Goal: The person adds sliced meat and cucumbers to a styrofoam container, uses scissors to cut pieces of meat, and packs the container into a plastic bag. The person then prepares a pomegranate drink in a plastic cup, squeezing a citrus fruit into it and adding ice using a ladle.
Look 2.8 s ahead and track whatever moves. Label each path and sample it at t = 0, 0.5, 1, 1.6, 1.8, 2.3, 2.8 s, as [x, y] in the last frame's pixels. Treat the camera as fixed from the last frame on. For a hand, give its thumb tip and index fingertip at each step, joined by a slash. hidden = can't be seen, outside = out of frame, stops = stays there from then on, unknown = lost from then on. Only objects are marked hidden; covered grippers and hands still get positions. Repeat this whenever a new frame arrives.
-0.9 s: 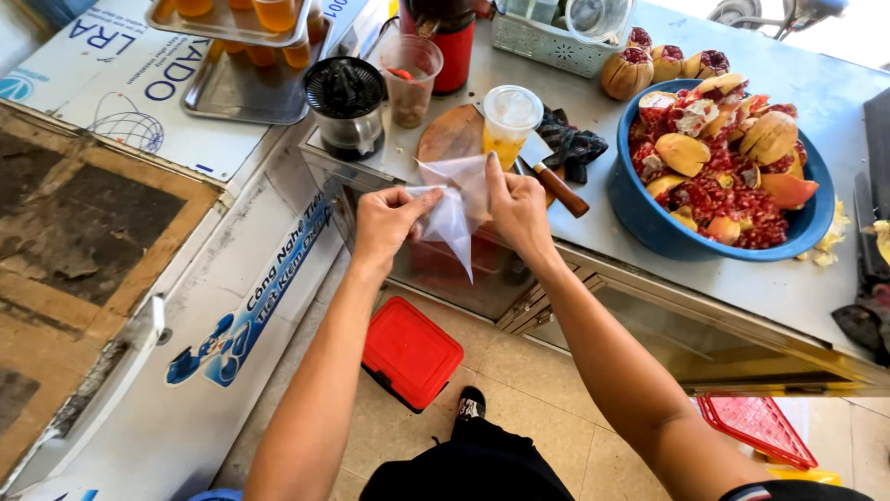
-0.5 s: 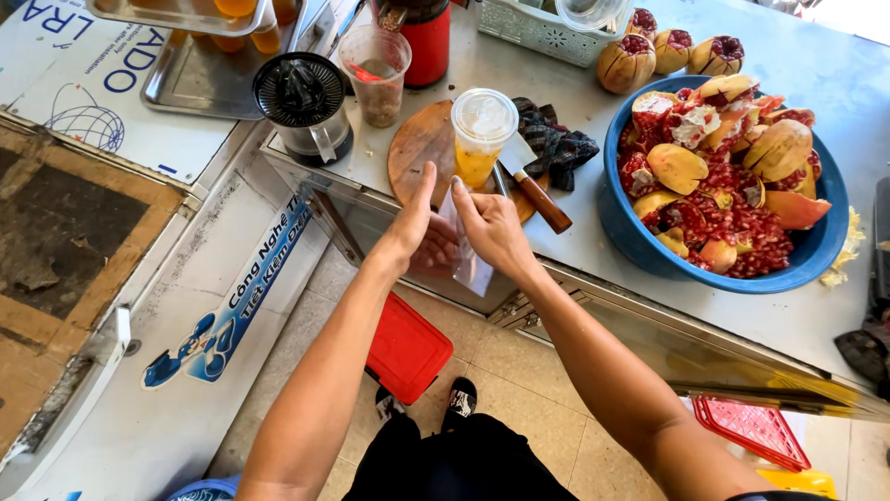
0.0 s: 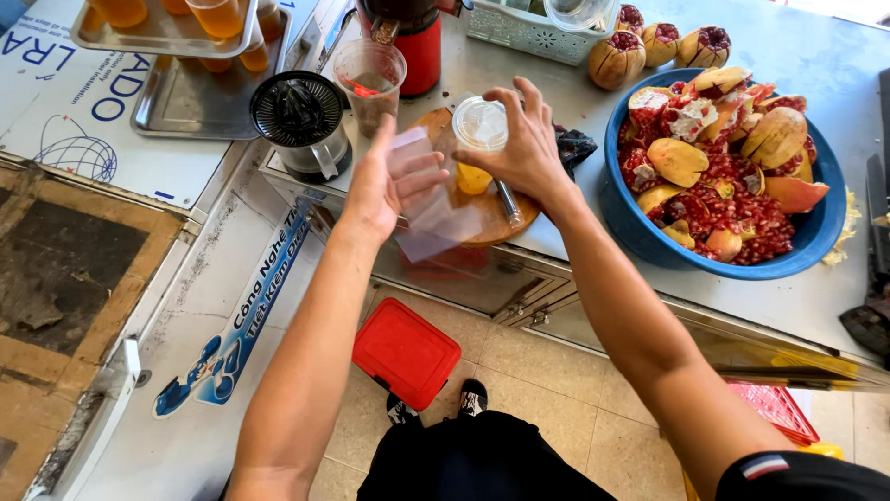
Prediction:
clear plastic bag: [424, 202] [420, 148] [453, 92] [464, 121] [489, 121] [522, 162] [559, 112]
lidded plastic cup of yellow drink: [477, 143] [466, 74] [458, 154] [464, 148] [483, 148] [522, 150] [533, 155]
dark wrapped straw: [508, 200] [508, 200] [508, 200] [539, 128] [597, 141] [573, 147] [568, 156]
left hand: [386, 126]/[419, 132] [388, 94]/[426, 100] [410, 16]/[468, 64] [488, 186]/[453, 144] [504, 187]/[458, 145] [523, 183]/[529, 177] [589, 82]/[588, 95]
right hand: [460, 159]/[487, 102] [458, 85]/[487, 25] [475, 179]/[491, 111] [581, 141]/[586, 135] [631, 97]/[642, 111] [597, 106]/[604, 116] [599, 170]/[609, 137]

